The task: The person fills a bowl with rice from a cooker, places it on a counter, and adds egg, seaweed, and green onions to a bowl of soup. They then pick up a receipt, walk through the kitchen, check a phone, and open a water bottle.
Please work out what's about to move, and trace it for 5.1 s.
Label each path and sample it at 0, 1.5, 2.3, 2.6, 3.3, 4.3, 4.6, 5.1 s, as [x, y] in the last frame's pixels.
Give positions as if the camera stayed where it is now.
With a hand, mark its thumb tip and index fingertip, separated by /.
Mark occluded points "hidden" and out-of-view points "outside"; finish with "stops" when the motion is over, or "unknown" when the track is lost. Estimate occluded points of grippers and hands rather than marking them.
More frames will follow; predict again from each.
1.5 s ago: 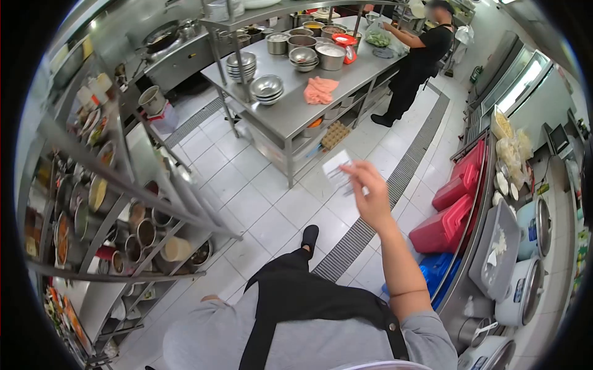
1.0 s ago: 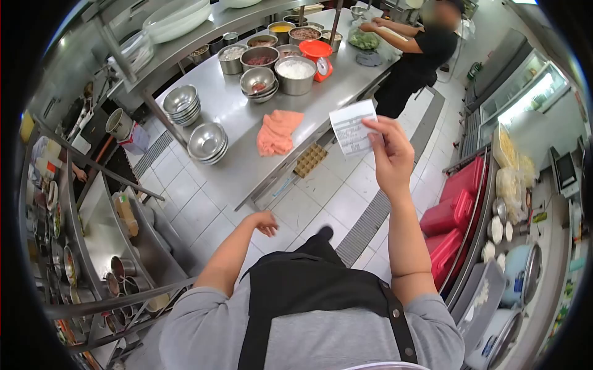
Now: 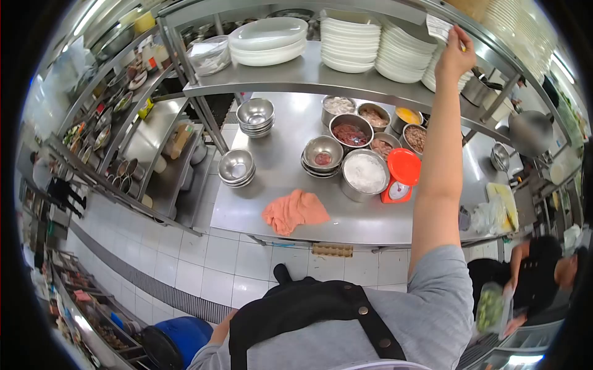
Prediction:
left hand: [247, 308]/[245, 309] [172, 331]/[173, 332] [142, 322]/[145, 322] [91, 298]/[93, 299] [86, 288]/[89, 290] [62, 246]/[62, 247] [61, 250]/[61, 251] [31, 204]/[30, 203]
right hand: [454, 27]/[453, 24] [158, 276]/[160, 272] [107, 258]/[108, 260] [111, 239]/[113, 241] [79, 231]/[79, 231] [83, 217]/[84, 216] [50, 196]/[51, 197] unknown

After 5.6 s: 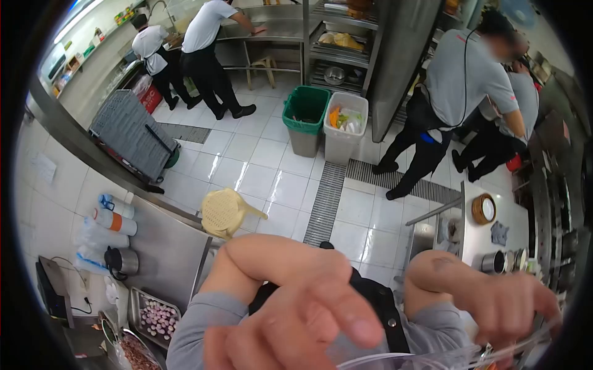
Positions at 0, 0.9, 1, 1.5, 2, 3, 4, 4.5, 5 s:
clear plastic mouth shield: [435, 357] [94, 265] [114, 261] [136, 255] hidden hidden hidden hidden hidden
left hand: outside [89, 254]/[80, 263] [113, 269]/[104, 279] [131, 264]/[133, 270] unknown

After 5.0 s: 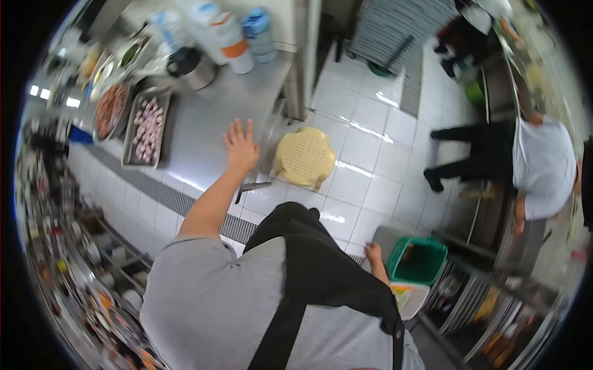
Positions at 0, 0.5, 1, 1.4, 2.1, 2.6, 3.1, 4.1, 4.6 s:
left hand: [255, 143]/[245, 118] [236, 149]/[242, 136] [145, 216]/[147, 209] [113, 199]/[119, 197] [86, 140]/[89, 136] [69, 41]/[69, 40] [70, 36]/[71, 34] [112, 59]/[117, 53] [81, 93]/[81, 90]
right hand: [364, 244]/[363, 241] [334, 220]/[335, 221] [188, 204]/[187, 199] [122, 204]/[123, 201] [92, 140]/[95, 134] [89, 115]/[94, 111] [91, 133]/[96, 131] [94, 156]/[99, 155] [93, 133]/[96, 131]

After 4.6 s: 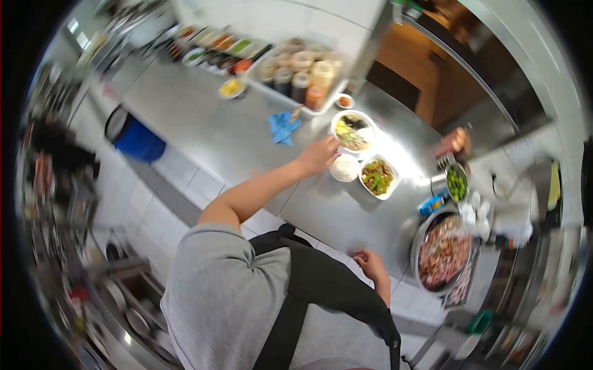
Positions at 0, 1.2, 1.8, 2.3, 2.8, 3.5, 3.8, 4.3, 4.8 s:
smartphone in red case: hidden hidden hidden hidden hidden [143, 129] [126, 251] [166, 357] outside
left hand: [338, 156]/[340, 148] [157, 222]/[158, 230] [129, 121]/[129, 125] outside outside [135, 124]/[136, 122] [119, 231]/[125, 233] [172, 334]/[164, 344] outside
right hand: [355, 257]/[357, 253] [195, 164]/[196, 163] [167, 114]/[171, 114] [146, 93]/[148, 94] [141, 164]/[143, 165] [164, 232]/[166, 234] [122, 272]/[129, 260] outside outside

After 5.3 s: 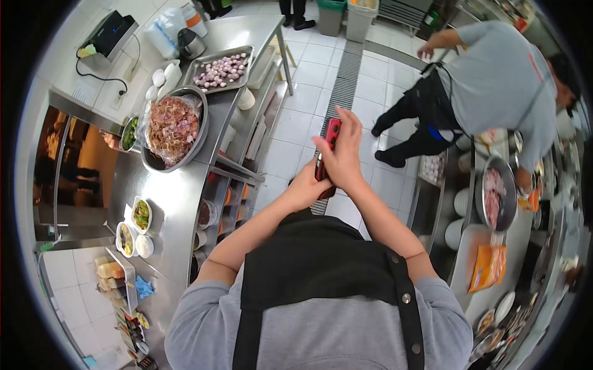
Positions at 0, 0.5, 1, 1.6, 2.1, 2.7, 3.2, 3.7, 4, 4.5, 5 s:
smartphone in red case: [328, 157] [303, 61] [299, 27] outside outside outside [228, 22] [222, 30] stops
blue water bottle: hidden hidden [195, 17] [195, 17] [195, 17] [195, 17] [195, 17] [191, 16] [192, 18] outside outside
left hand: [336, 177]/[337, 158] [293, 55]/[291, 53] [295, 19]/[297, 25] outside outside outside/[255, 2] outside/[258, 5] [251, 10]/[246, 15] [243, 5]/[237, 8] outside outside
right hand: [315, 136]/[342, 109] [308, 46]/[305, 47] [308, 17]/[309, 19] outside outside outside [229, 19]/[227, 22] [197, 19]/[193, 12] [196, 19]/[190, 13] outside outside

